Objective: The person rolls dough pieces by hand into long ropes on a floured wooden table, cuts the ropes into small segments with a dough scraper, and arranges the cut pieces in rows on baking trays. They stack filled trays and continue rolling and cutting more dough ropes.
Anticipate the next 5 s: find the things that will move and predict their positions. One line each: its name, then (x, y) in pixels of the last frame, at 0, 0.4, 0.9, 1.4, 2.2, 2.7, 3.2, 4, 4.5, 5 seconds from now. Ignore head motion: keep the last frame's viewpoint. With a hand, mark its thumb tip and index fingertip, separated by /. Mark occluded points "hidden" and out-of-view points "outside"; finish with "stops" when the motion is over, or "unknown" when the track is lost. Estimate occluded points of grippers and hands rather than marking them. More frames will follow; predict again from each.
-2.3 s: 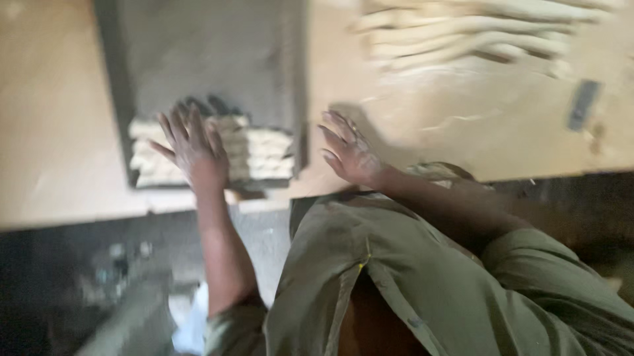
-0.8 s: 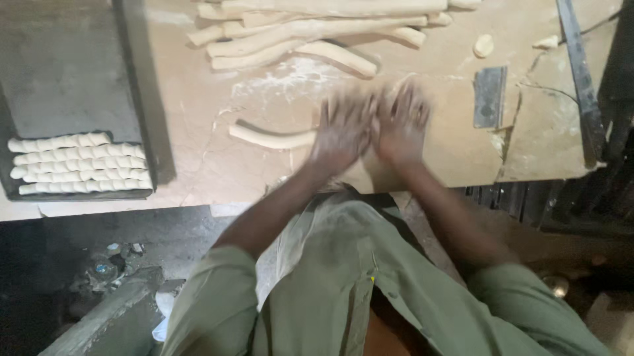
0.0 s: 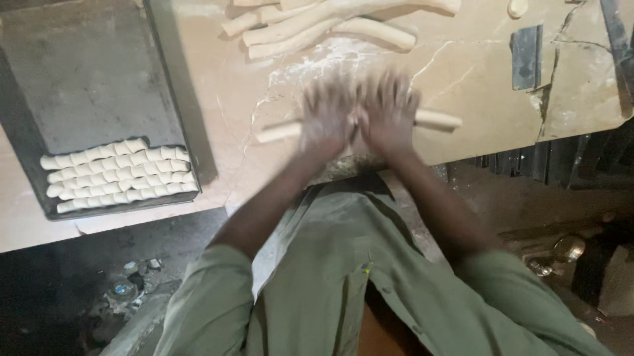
long dough rope: (357, 119) (361, 129) (356, 87) (364, 140) (349, 132) (343, 135) (348, 133) (360, 133) stops
metal dough scraper: (526, 57) (526, 57) (526, 57) (526, 57) (313, 159) (292, 131) (324, 126) (366, 127) (392, 125) (426, 120)
left hand: (353, 130)/(346, 90) (335, 152)/(339, 116) (269, 69)/(240, 34) (296, 170)/(275, 147) (265, 150)/(260, 128) (278, 152)/(275, 126) (305, 146)/(304, 119) (348, 142)/(348, 117) (376, 140)/(372, 117) (404, 135)/(399, 113)
right hand: (357, 108)/(375, 72) (413, 124)/(429, 92) (424, 40)/(450, 18) (433, 155)/(442, 122) (324, 169)/(322, 140) (307, 155)/(311, 120) (331, 145)/(339, 107) (378, 142)/(390, 115) (400, 143)/(419, 107) (429, 142)/(439, 112)

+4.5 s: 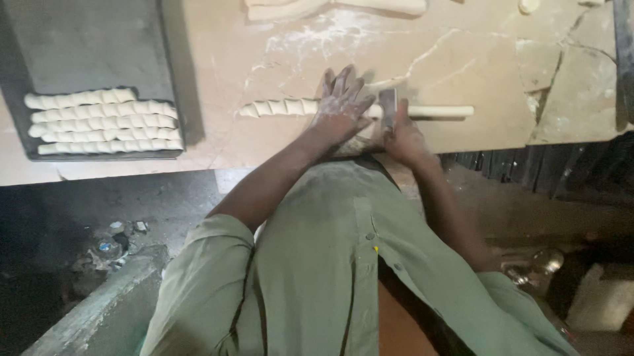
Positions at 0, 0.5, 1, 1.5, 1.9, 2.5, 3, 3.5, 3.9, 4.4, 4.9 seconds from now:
long dough rope: (357, 110) (355, 107) (353, 108) (353, 108) (353, 108) (353, 108) (353, 108) (353, 108) (333, 109) (275, 79) (110, 83)
metal dough scraper: (387, 109) (420, 108) (451, 109) (498, 100) (491, 103) stops
small tapered dough scrap: (591, 2) (591, 2) (591, 2) (591, 2) (591, 2) (489, 48) hidden hidden hidden hidden hidden
small dough end piece: hidden hidden hidden hidden hidden (474, 53) (485, 56) (491, 53) stops
left hand: (370, 123)/(369, 99) (398, 122)/(397, 99) (425, 122)/(423, 103) (454, 122)/(456, 99) (474, 68)/(474, 57) (472, 65)/(471, 52) (483, 63)/(482, 55) (360, 44)/(359, 22) (268, 101)/(255, 70) (267, 88)/(269, 63) (115, 95)/(98, 66)
right hand: (394, 130)/(417, 95) (423, 132)/(437, 102) (451, 130)/(469, 101) (480, 113)/(494, 101) (591, 13)/outside (501, 46)/(498, 36) (532, 15)/outside (495, 37)/(514, 15) (395, 73)/(416, 37) (299, 92)/(307, 70) (188, 83)/(169, 64)

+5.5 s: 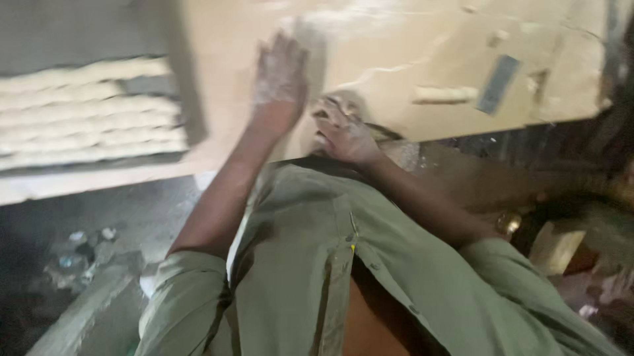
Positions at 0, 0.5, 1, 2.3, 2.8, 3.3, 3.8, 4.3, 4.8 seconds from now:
long dough rope: hidden hidden hidden outside (386, 31) (366, 53) (373, 103) (372, 50) (369, 82)
short row of dough segments: (444, 95) (421, 94) (132, 95) (145, 86) stops
left hand: (298, 78)/(304, 44) (402, 105)/(416, 82) (145, 107)/(139, 77) outside (351, 2)/outside (403, 22)/outside (385, 147)/(393, 111) (317, 31)/outside (299, 75)/(283, 40)
right hand: (321, 129)/(320, 107) (421, 102)/(422, 83) (277, 80)/(269, 67) (421, 42)/outside (447, 48)/(458, 18) outside (405, 115)/(432, 85) (418, 10)/outside (433, 62)/(452, 32)

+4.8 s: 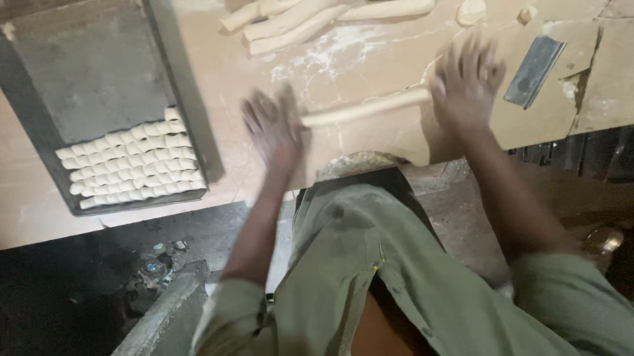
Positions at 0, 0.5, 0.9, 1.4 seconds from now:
long dough rope: (367, 108) (366, 122) (367, 97) (371, 121)
left hand: (298, 111)/(281, 83) (302, 143)/(277, 121) (397, 71)/(382, 41) (361, 140)/(347, 110)
right hand: (434, 79)/(452, 45) (422, 140)/(423, 105) (425, 69)/(449, 28) (435, 139)/(448, 98)

